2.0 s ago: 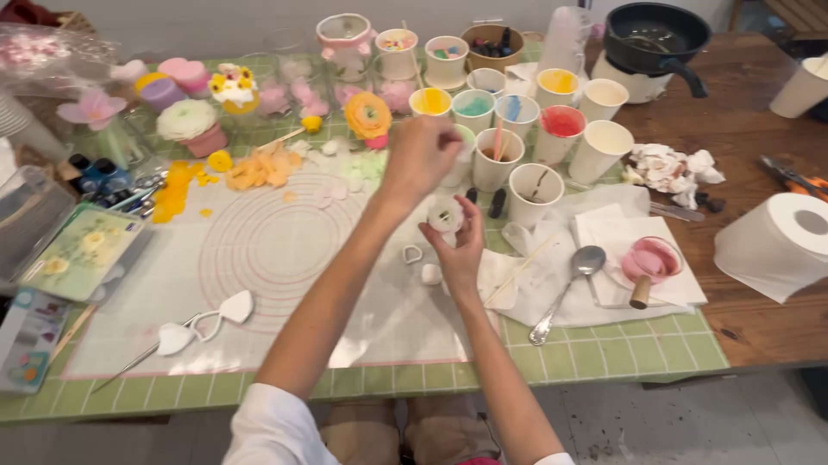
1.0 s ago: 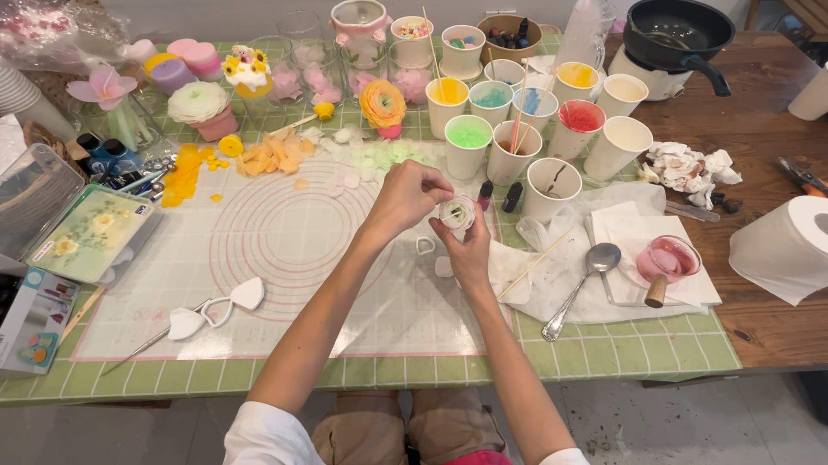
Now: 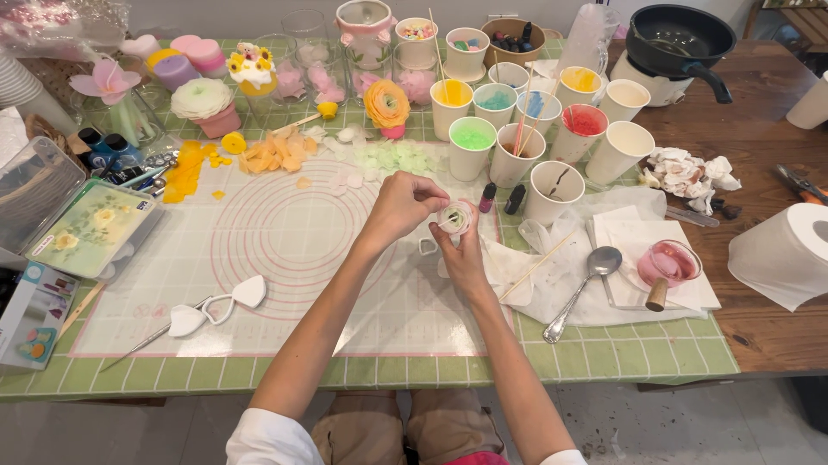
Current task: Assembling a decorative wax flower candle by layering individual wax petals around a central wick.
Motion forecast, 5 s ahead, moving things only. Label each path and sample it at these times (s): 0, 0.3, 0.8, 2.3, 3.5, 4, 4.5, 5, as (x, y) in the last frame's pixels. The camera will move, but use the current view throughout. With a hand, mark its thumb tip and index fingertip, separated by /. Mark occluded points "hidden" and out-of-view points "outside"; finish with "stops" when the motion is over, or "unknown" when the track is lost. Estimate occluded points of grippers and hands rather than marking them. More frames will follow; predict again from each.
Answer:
pale pink wax petal: (448, 204) (446, 204) (442, 202) (596, 172) (691, 245) (535, 134) (450, 189) (459, 200)
left hand: (443, 203)/(446, 198) (440, 201)/(444, 196) (435, 201)/(443, 195) (598, 171)/(599, 165) (685, 239)/(683, 241) (536, 129)/(538, 123) (442, 184)/(445, 182) (452, 196)/(455, 190)
right hand: (432, 225)/(451, 203) (433, 224)/(451, 201) (432, 226)/(446, 203) (433, 215)/(464, 202) (438, 217)/(458, 198) (446, 225)/(463, 205) (446, 228)/(472, 191) (439, 228)/(453, 207)

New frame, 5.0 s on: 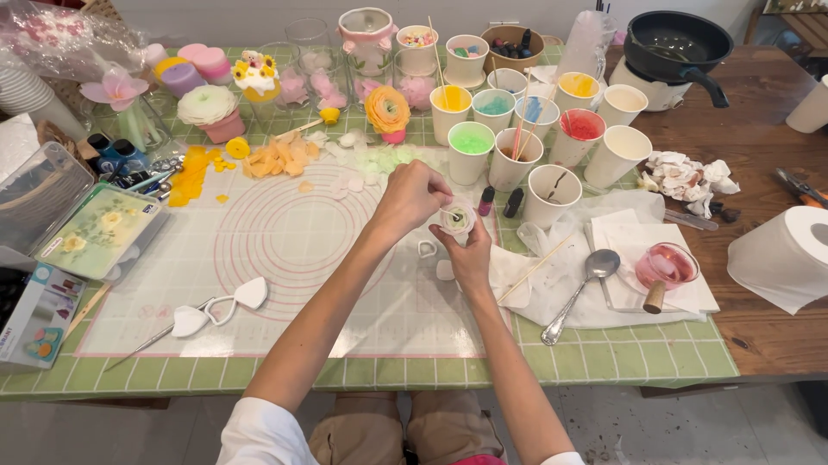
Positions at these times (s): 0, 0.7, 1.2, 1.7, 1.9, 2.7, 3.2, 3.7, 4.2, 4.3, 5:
white layered wax flower: (457, 217) (458, 220) (459, 221) (461, 221) (462, 220) (466, 223) (472, 223) (474, 222) stops
left hand: (444, 197)/(447, 191) (444, 203)/(446, 196) (445, 204)/(446, 199) (440, 195)/(448, 192) (447, 197)/(453, 197) (446, 205)/(454, 204) (469, 248)/(460, 203) (471, 247)/(470, 190) (475, 251)/(472, 198) (473, 248)/(473, 204) (471, 243)/(464, 200)
right hand: (432, 228)/(446, 208) (434, 228)/(450, 208) (435, 230)/(449, 210) (439, 228)/(453, 211) (438, 228)/(450, 209) (439, 230)/(452, 209) (455, 227)/(476, 194) (457, 237)/(483, 200) (463, 238)/(487, 205) stops

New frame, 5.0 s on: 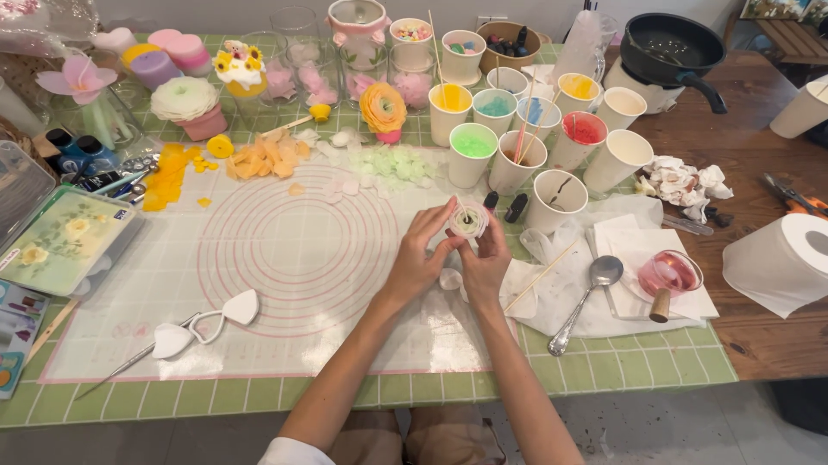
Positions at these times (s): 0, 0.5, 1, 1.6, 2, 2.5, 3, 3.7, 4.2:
white layered wax flower: (468, 220) (471, 223) (462, 223) (464, 222) (451, 220) (454, 219) (455, 221) stops
pale pink wax petal: (333, 196) (333, 196) (324, 201) (427, 134) (710, 219) (714, 262) (719, 262) (458, 191) (464, 216)
left hand: (462, 243)/(455, 199) (452, 237)/(449, 199) (321, 198)/(318, 199) (420, 137)/(415, 128) (670, 228)/(672, 225) (677, 250)/(674, 255) (680, 257)/(676, 260) (443, 186)/(445, 184) (446, 206)/(453, 198)
right hand: (455, 234)/(475, 205) (454, 235)/(472, 207) (443, 235)/(460, 210) (444, 237)/(464, 211) (434, 235)/(456, 209) (437, 234)/(457, 207) (435, 238)/(460, 202) (439, 241)/(459, 204) (438, 242)/(455, 209)

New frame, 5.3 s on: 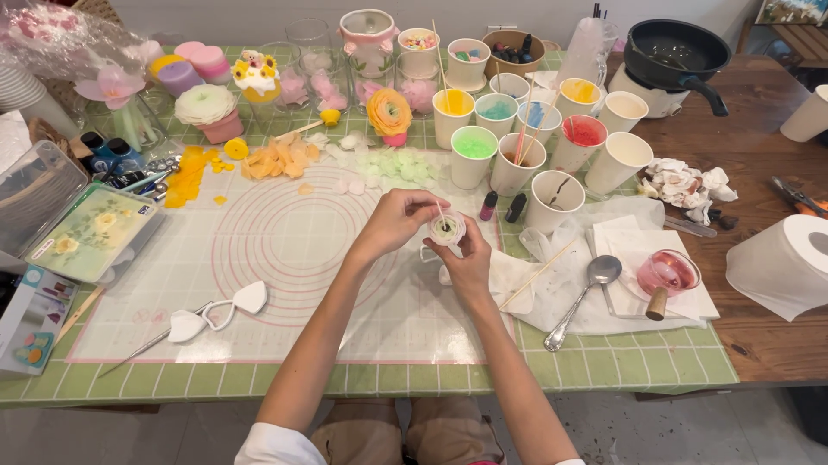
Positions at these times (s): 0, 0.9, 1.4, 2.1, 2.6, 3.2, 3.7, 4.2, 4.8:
white layered wax flower: (446, 227) (452, 230) (459, 231) (452, 230) (451, 234) (449, 230) (409, 207) (426, 221) (429, 223)
left hand: (436, 211)/(445, 205) (430, 204)/(441, 188) (465, 253)/(458, 209) (452, 258)/(444, 205) (449, 257)/(443, 204) (453, 254)/(442, 202) (410, 214)/(412, 195) (429, 230)/(428, 207) (435, 239)/(430, 208)
right hand: (429, 243)/(445, 215) (431, 246)/(445, 217) (445, 244)/(466, 215) (438, 246)/(457, 213) (436, 248)/(456, 215) (435, 247)/(459, 213) (505, 213)/(489, 203) (527, 226)/(522, 219) (526, 242)/(533, 241)

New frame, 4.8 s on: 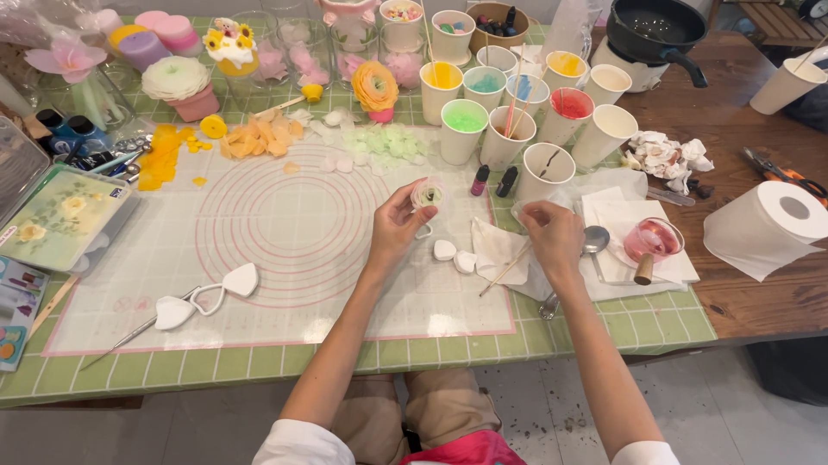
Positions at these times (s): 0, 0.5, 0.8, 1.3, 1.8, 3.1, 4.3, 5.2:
white layered wax flower: (427, 195) (438, 201) (449, 206) (458, 195) (460, 197) (460, 189) (477, 194) (473, 200)
pale pink wax petal: hidden hidden hidden hidden (323, 159) (651, 223) (469, 177) (471, 183)
left hand: (434, 211)/(427, 180) (449, 221)/(434, 181) (462, 227)/(440, 190) (317, 163)/(315, 160) (327, 156)/(325, 157) (640, 219)/(642, 219) (462, 170)/(464, 168) (462, 180)/(466, 174)
right hand: (521, 213)/(527, 211) (478, 227)/(492, 190) (431, 227)/(443, 188) (436, 209)/(445, 188) (437, 210)/(458, 180) (441, 203)/(459, 181) (454, 206)/(478, 173) (448, 210)/(471, 180)

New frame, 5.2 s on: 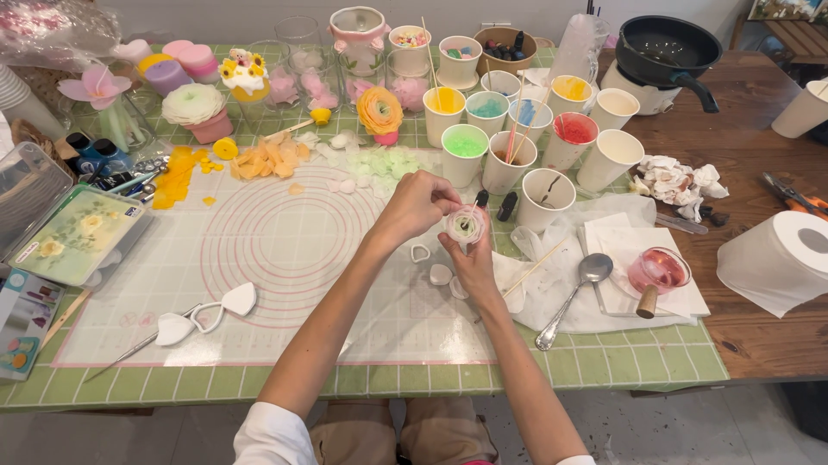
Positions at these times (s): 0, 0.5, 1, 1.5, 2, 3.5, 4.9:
left hand: (451, 207)/(456, 201) (452, 208)/(456, 203) (450, 211)/(454, 206) (453, 212)/(454, 207) (452, 213)/(452, 209) (464, 246)/(453, 202) (453, 243)/(447, 191)

